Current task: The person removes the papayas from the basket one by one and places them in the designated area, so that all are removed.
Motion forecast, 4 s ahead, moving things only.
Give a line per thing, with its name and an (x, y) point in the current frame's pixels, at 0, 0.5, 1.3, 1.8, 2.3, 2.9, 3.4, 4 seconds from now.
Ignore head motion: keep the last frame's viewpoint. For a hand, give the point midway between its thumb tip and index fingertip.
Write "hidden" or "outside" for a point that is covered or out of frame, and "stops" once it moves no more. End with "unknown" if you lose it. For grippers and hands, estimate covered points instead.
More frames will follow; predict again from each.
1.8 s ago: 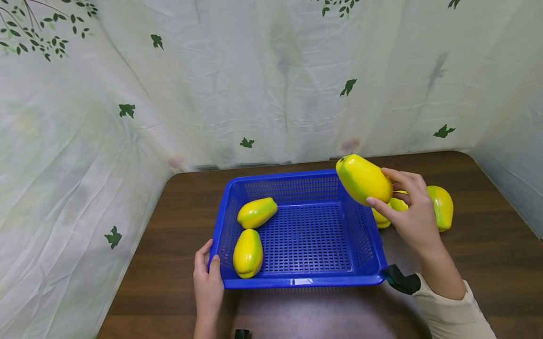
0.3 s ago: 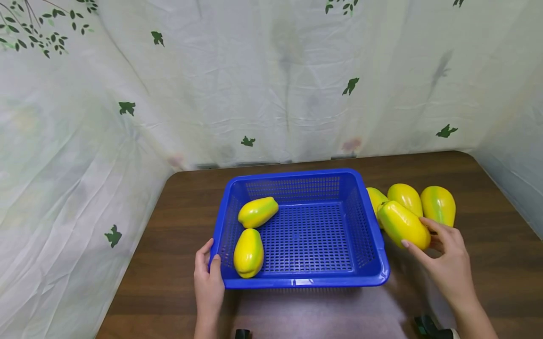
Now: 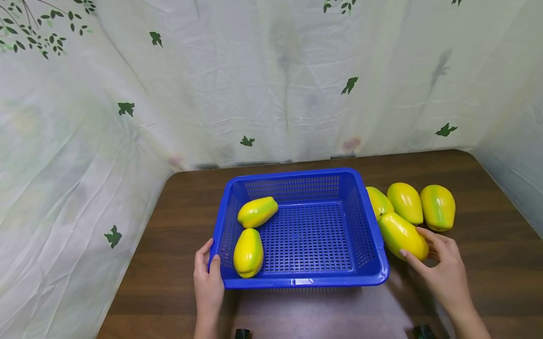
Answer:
yellow-green papaya: (403, 237) (398, 249) stops
right hand: (401, 240) (393, 249) (397, 246) (401, 237) (403, 221) (386, 203) (350, 191) (301, 183)

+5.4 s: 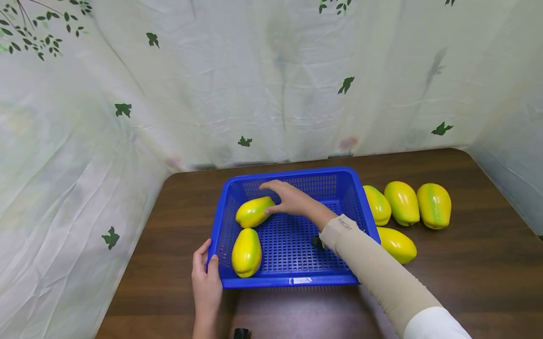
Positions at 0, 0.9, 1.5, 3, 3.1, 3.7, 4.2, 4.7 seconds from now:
yellow-green papaya: (255, 212) (255, 214) (254, 213) (266, 202) (269, 200) (287, 190) (308, 187) (333, 183)
right hand: (254, 200) (249, 211) (249, 211) (264, 202) (266, 201) (286, 191) (307, 189) (333, 185)

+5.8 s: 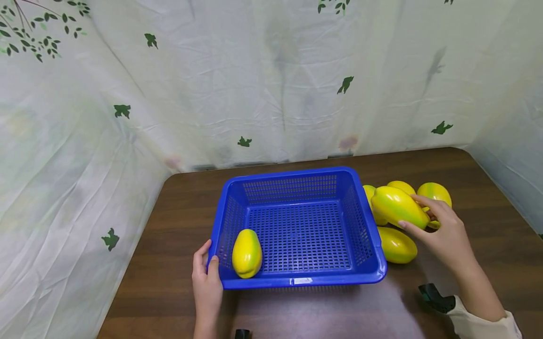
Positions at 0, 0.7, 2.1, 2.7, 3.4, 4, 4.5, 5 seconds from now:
yellow-green papaya: (400, 208) (419, 230) (418, 245) stops
right hand: (398, 209) (416, 230) (419, 228) (405, 210) (362, 197) (308, 194) (273, 206) (253, 219)

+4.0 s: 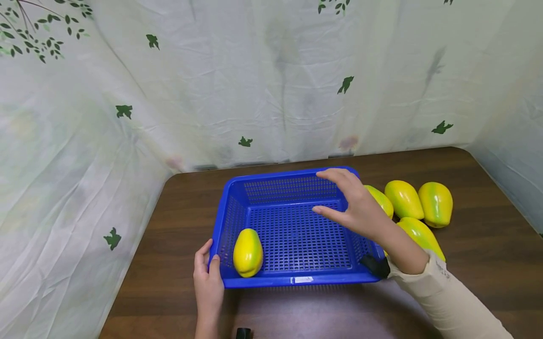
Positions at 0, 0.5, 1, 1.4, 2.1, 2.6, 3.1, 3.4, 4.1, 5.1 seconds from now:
yellow-green papaya: (248, 252) (248, 252) (248, 252) (248, 252) (248, 252) (251, 253) (251, 247) (254, 237) (269, 216) (298, 200)
right hand: (309, 194) (274, 205) (254, 219) (246, 227) (236, 240) (242, 249) (244, 245) (247, 236) (263, 214) (291, 200)

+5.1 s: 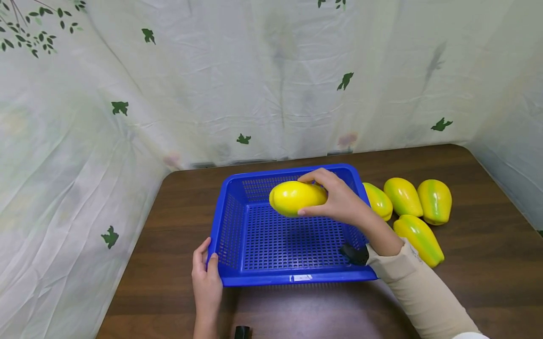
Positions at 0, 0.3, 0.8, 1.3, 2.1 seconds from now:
yellow-green papaya: (298, 199) (315, 192) (357, 191) (398, 204) (449, 225)
right hand: (291, 198) (308, 192) (351, 192) (391, 202) (442, 221)

